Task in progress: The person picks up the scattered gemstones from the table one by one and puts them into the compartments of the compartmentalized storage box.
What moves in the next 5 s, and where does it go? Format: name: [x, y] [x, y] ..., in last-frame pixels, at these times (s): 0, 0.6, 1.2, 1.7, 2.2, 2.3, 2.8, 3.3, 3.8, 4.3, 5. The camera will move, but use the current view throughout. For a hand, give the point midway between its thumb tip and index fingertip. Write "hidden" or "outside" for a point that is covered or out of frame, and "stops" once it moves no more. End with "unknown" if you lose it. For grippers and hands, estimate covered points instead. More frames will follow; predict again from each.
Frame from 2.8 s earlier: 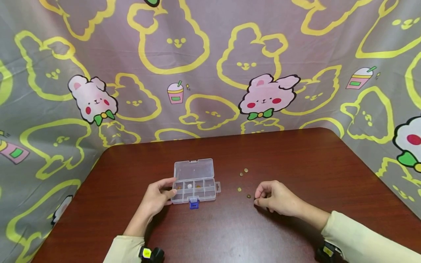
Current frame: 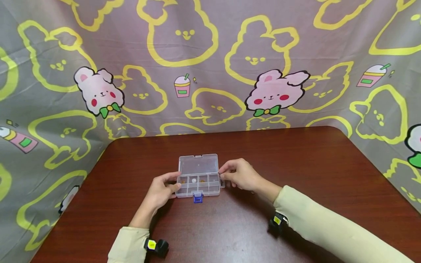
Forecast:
right hand: [220, 176] [214, 176] [213, 176] [216, 175] [226, 177] [229, 178] [247, 186] [253, 194] [253, 195] [253, 193] [253, 191]

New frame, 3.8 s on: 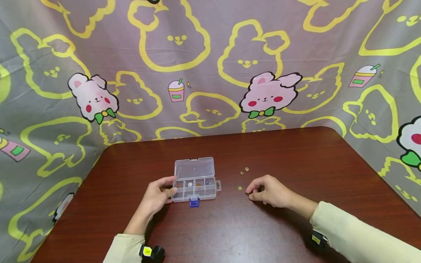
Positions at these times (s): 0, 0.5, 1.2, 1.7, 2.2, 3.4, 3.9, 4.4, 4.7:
dark brown gemstone: [249, 195] [249, 194] [248, 192] [240, 191] [230, 190] hidden hidden hidden hidden
right hand: [249, 197] [249, 196] [248, 193] [241, 192] [231, 193] [208, 189] [198, 190] [189, 191] [183, 192]

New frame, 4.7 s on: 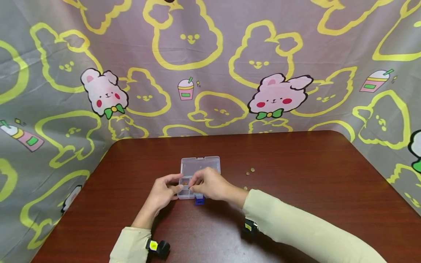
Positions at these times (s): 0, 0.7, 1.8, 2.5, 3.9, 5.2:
right hand: [190, 190] [185, 191] [204, 184] [234, 185] [245, 190] [248, 190]

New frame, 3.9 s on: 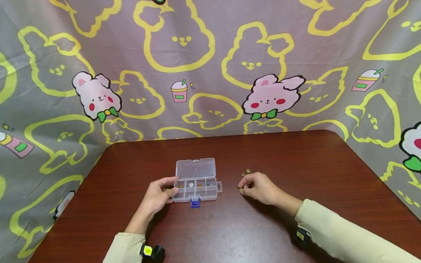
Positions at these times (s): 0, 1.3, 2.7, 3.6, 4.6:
right hand: [240, 191] [243, 191] [227, 188] [210, 188] [196, 190]

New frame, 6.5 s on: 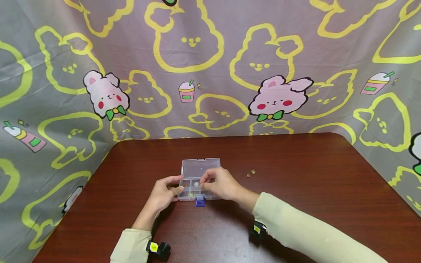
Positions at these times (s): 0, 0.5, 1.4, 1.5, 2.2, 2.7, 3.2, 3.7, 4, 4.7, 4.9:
right hand: [201, 187] [216, 182] [243, 177] [245, 177] [258, 171] [255, 172] [253, 172] [255, 173] [256, 173] [260, 172] [260, 173]

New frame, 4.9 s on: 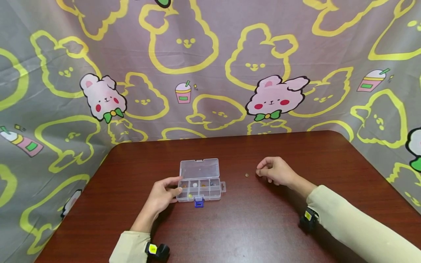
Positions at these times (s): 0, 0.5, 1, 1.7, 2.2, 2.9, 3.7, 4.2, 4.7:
tan round gemstone: [258, 172] [254, 175] [248, 177] [238, 180] [228, 183] [217, 185] [206, 188] [206, 188] [204, 194]
right hand: [258, 173] [254, 176] [249, 179] [238, 182] [228, 185] [216, 187] [205, 190] [206, 189] [219, 184]

